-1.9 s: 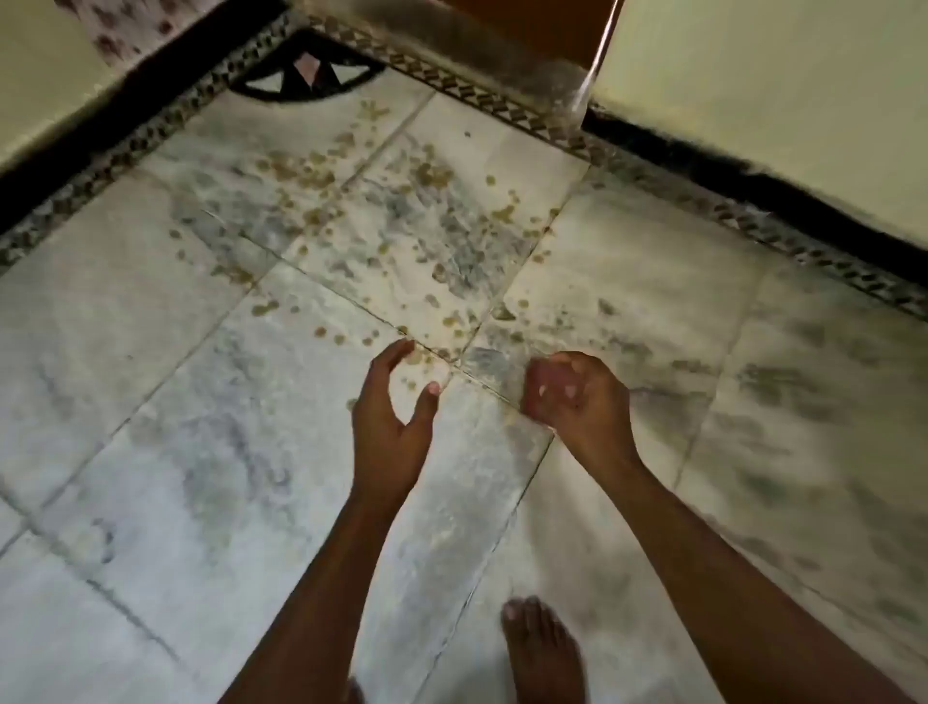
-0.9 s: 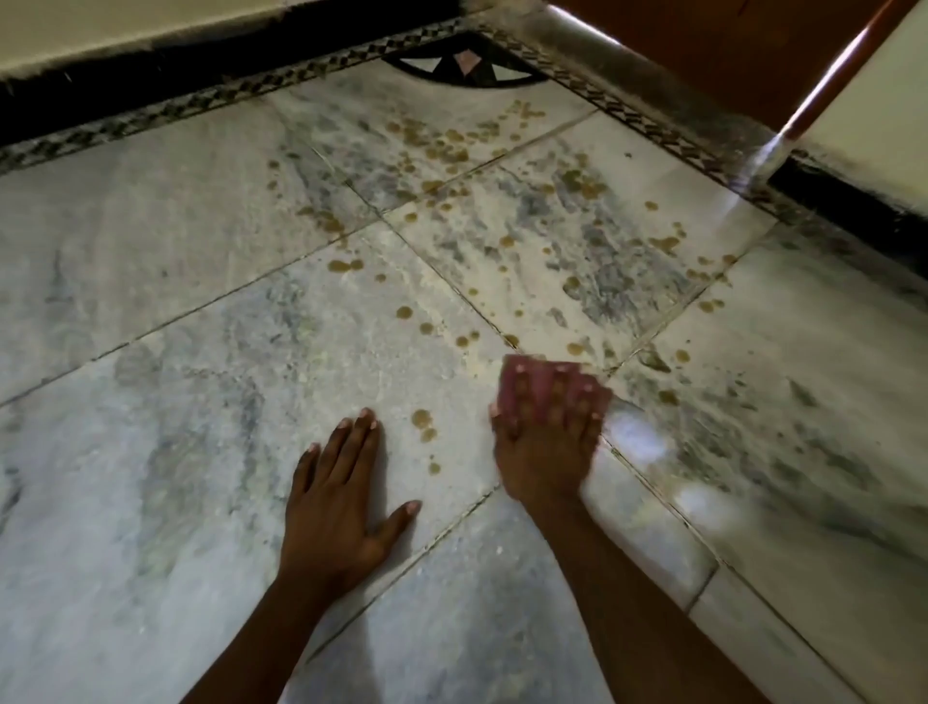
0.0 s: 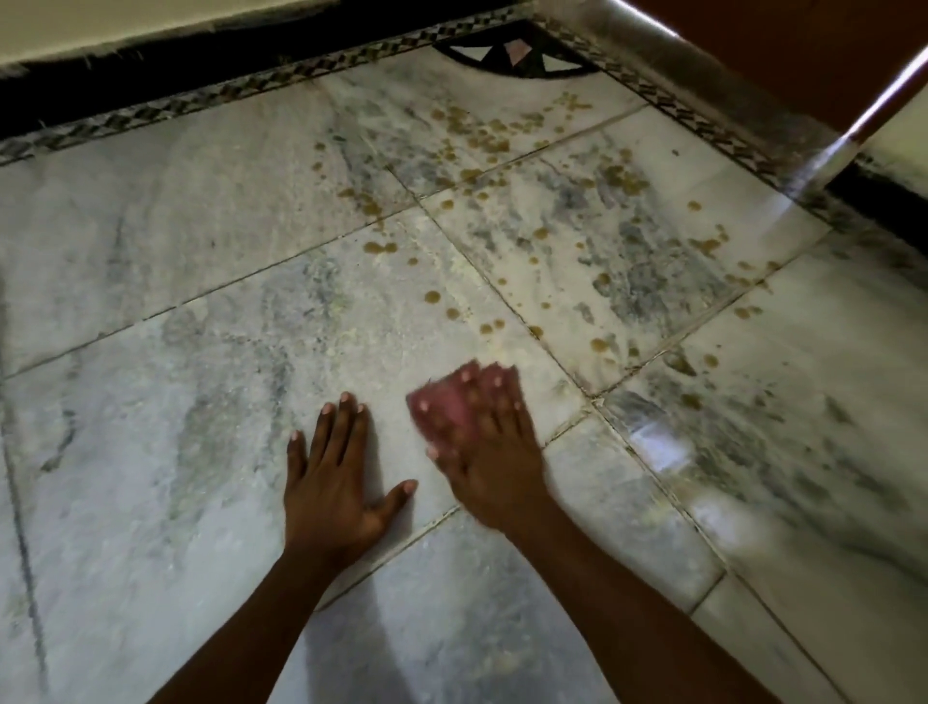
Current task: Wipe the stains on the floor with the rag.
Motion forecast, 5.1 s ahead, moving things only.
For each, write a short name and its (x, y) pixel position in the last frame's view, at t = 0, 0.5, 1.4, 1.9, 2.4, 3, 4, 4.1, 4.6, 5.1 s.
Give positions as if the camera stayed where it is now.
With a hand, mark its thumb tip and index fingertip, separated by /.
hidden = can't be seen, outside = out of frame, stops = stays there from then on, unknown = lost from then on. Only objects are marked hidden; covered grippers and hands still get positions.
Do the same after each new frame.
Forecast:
pink rag: (463, 402) (548, 427) (489, 341) (480, 272) (429, 223) (353, 261) (391, 205) (375, 184) (336, 170) (326, 154)
left hand: (410, 477)/(358, 407) (393, 343)/(376, 296) (349, 303)/(323, 274) (345, 308)/(318, 274) (348, 310)/(305, 271) (348, 311)/(305, 278) (262, 217)/(234, 202) (257, 217)/(231, 200) (258, 219)/(230, 198) (263, 224)/(235, 201)
right hand: (440, 440)/(435, 392) (520, 460)/(524, 414) (457, 377)/(462, 333) (450, 292)/(467, 255) (402, 238)/(413, 203) (352, 297)/(332, 260) (369, 225)/(381, 184) (336, 205)/(350, 162) (305, 190)/(319, 165) (300, 175)/(304, 148)

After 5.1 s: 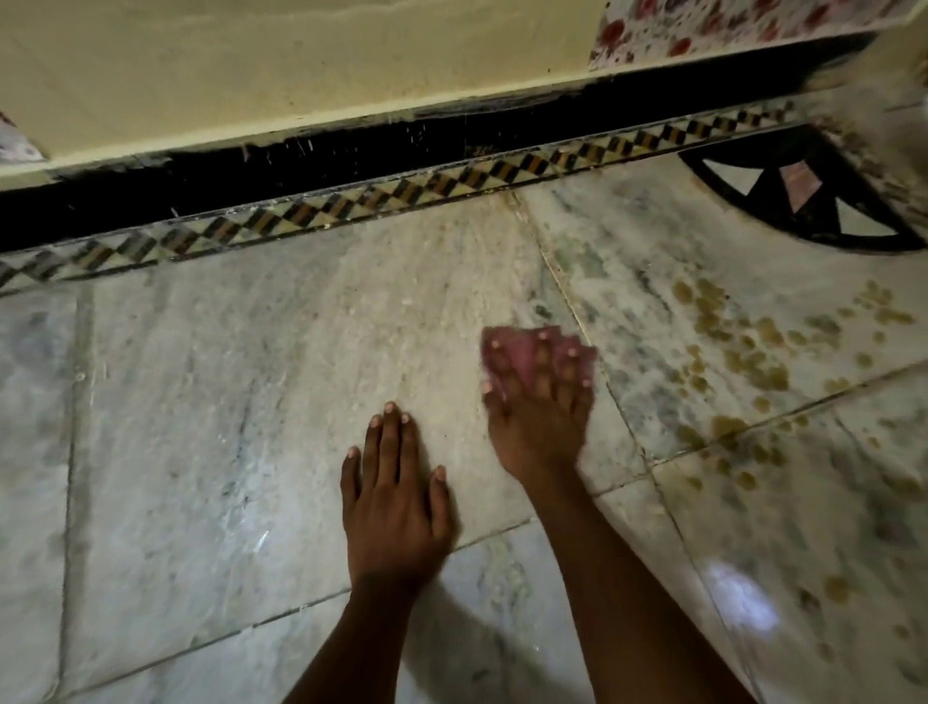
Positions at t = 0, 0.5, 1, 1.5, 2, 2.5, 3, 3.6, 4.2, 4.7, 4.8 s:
pink rag: (535, 363) (481, 348) (489, 317) (500, 304) (466, 289) (536, 311) (598, 352) (653, 367) (638, 391) (681, 487) (738, 493)
left hand: (433, 472)/(400, 417) (431, 474)/(398, 417) (430, 471)/(397, 414) (431, 473)/(399, 416) (432, 472)/(400, 416) (432, 471)/(398, 415) (433, 470)/(398, 416) (434, 469)/(403, 417) (440, 476)/(427, 419) (574, 524)/(550, 451) (609, 527)/(587, 455)
right hand: (493, 387)/(505, 341) (458, 381)/(455, 335) (462, 350)/(462, 300) (478, 335)/(473, 290) (447, 320)/(439, 276) (516, 340)/(505, 299) (570, 376)/(569, 335) (609, 382)/(627, 340) (593, 408)/(620, 358) (656, 522)/(652, 468) (705, 512)/(717, 462)

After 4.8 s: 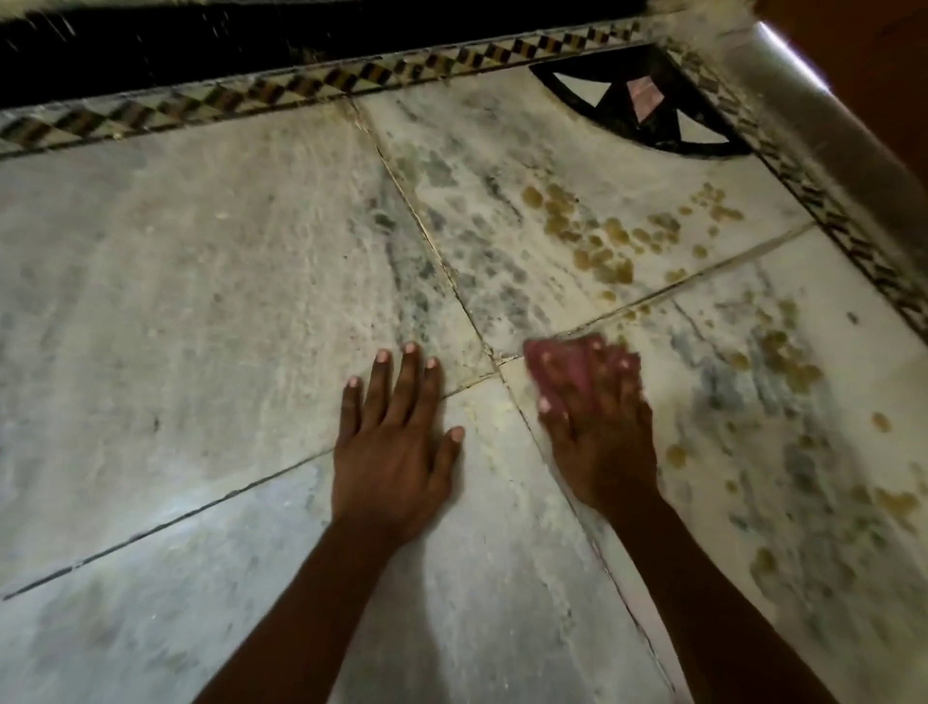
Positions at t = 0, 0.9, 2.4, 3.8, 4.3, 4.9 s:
pink rag: (580, 375) (640, 455) (680, 575) outside outside outside
left hand: (453, 425)/(427, 356) (459, 421)/(423, 353) (584, 596)/(553, 521) (716, 703)/(682, 608) stops
right hand: (552, 399)/(561, 348) (625, 494)/(615, 436) (641, 613)/(650, 551) outside outside outside

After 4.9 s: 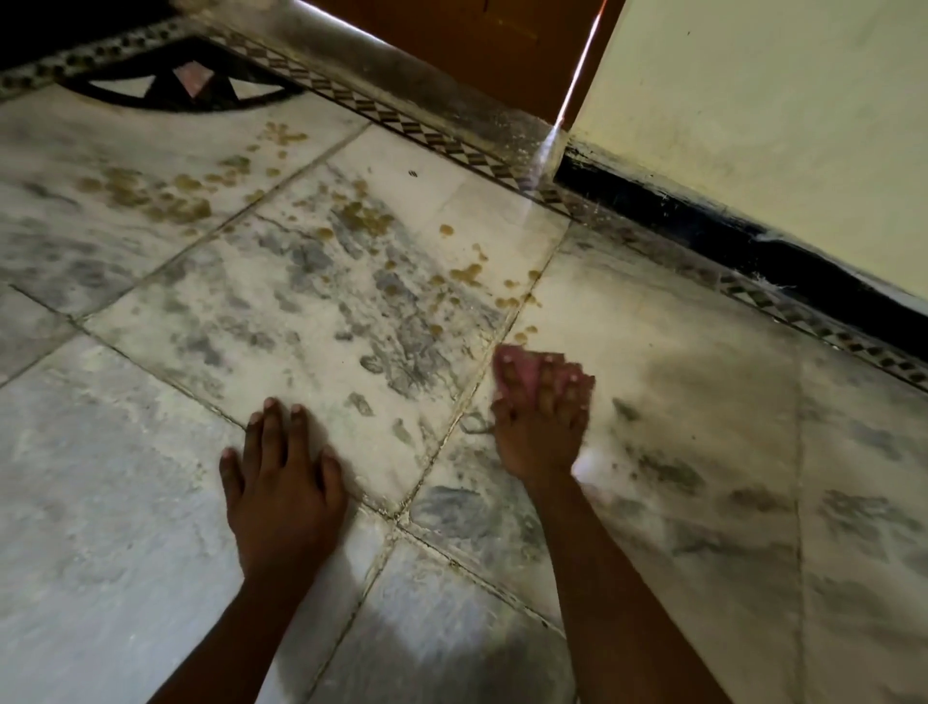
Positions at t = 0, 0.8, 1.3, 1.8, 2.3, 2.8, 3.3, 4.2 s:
pink rag: (538, 380) (488, 398) (484, 422) (492, 378) (469, 330) (403, 297) (307, 286) (201, 249)
left hand: (325, 452)/(287, 409) (325, 450)/(289, 409) (310, 430)/(278, 390) (246, 352)/(214, 320) (242, 348)/(213, 320) (240, 350)/(211, 319) (241, 355)/(217, 322) (45, 279)/(8, 252)
right hand: (506, 394)/(516, 358) (462, 405)/(448, 378) (495, 405)/(512, 383) (467, 380)/(489, 344) (449, 314)/(488, 309) (367, 302)/(400, 271) (279, 293)/(290, 260) (174, 263)/(185, 227)

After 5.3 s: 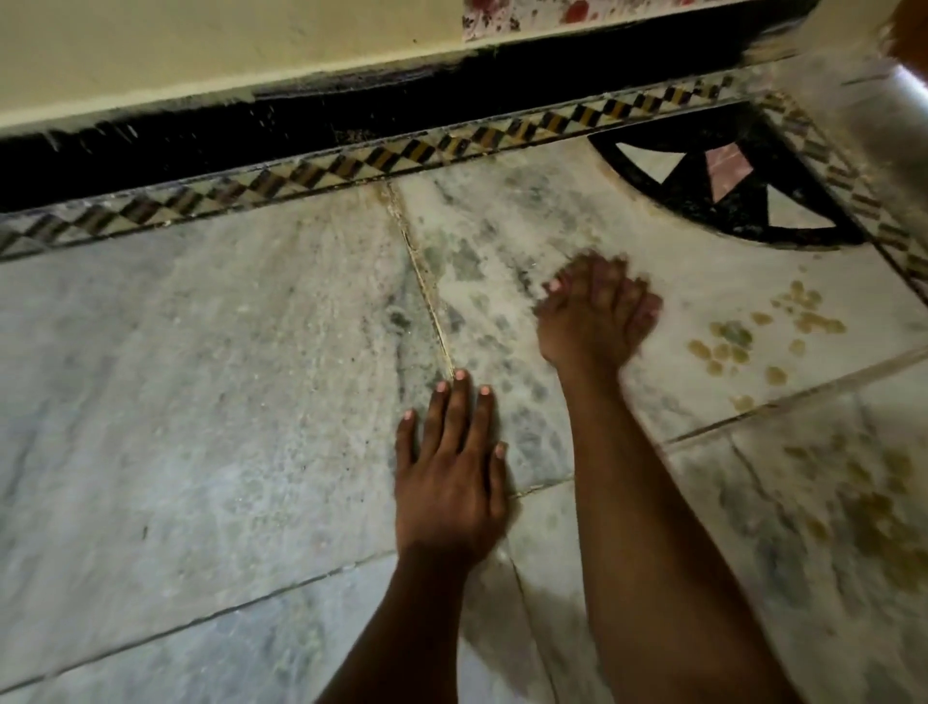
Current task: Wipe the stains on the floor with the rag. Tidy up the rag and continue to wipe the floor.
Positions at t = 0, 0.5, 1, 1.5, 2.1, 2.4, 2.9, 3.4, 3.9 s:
pink rag: (599, 295) (576, 235) (539, 210) (521, 196) (566, 283) (671, 265) (679, 327) (673, 491) outside
left hand: (495, 445)/(480, 384) (493, 445)/(479, 384) (494, 445)/(479, 385) (494, 447)/(480, 386) (494, 447)/(480, 388) (496, 447)/(482, 387) (497, 446)/(484, 387) (513, 470)/(498, 421) outside
right hand: (558, 292)/(588, 259) (537, 239)/(564, 201) (505, 223)/(518, 183) (484, 213)/(496, 168) (534, 308)/(538, 263) (613, 251)/(665, 230) (625, 329)/(647, 291) (640, 520)/(624, 455) outside

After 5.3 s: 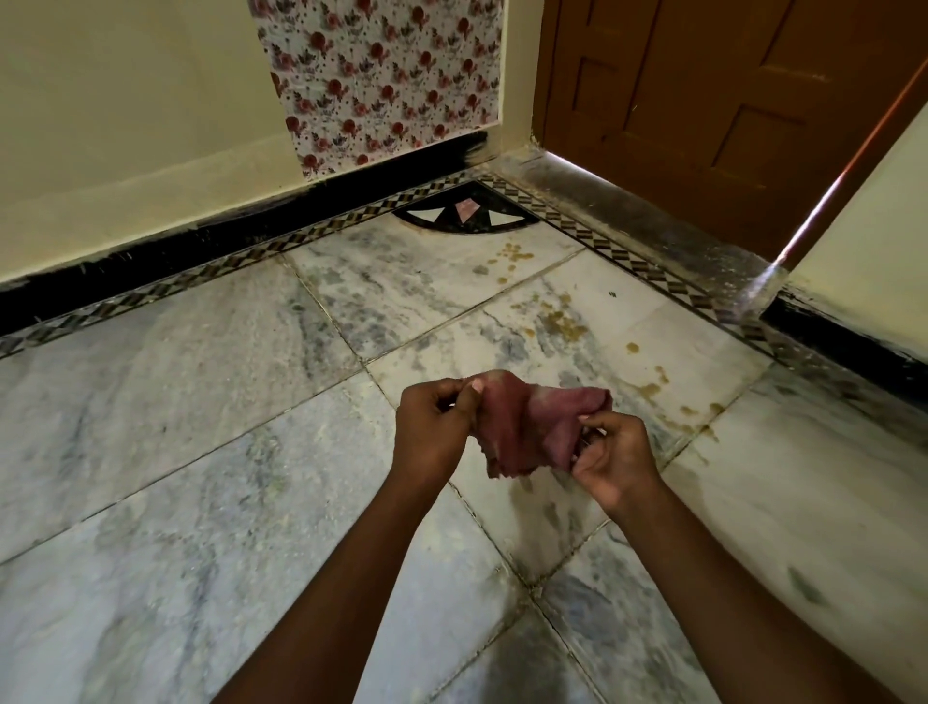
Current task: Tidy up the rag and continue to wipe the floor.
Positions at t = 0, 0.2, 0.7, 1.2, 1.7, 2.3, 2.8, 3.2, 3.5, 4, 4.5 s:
pink rag: (534, 422) (526, 408) (509, 445) (538, 449) (556, 432) (650, 485) (651, 458) (659, 436) (597, 401) (584, 388) (541, 344)
left hand: (474, 383)/(491, 403) (489, 354)/(484, 389) (440, 340)/(465, 376) (463, 414)/(508, 430) (527, 423)/(526, 403) (548, 469)/(551, 451) (480, 369)/(459, 351) (472, 368)/(457, 351) (464, 373)/(454, 356) (407, 346)/(393, 333) (403, 347)/(392, 334)
right hand: (572, 428)/(569, 410) (578, 427)/(584, 392) (508, 418)/(512, 406) (557, 423)/(564, 387) (569, 434)/(574, 418) (609, 494)/(614, 469) (614, 477)/(619, 439) (617, 451)/(626, 419) (564, 412)/(573, 382) (552, 404)/(557, 374) (513, 345)/(532, 327)

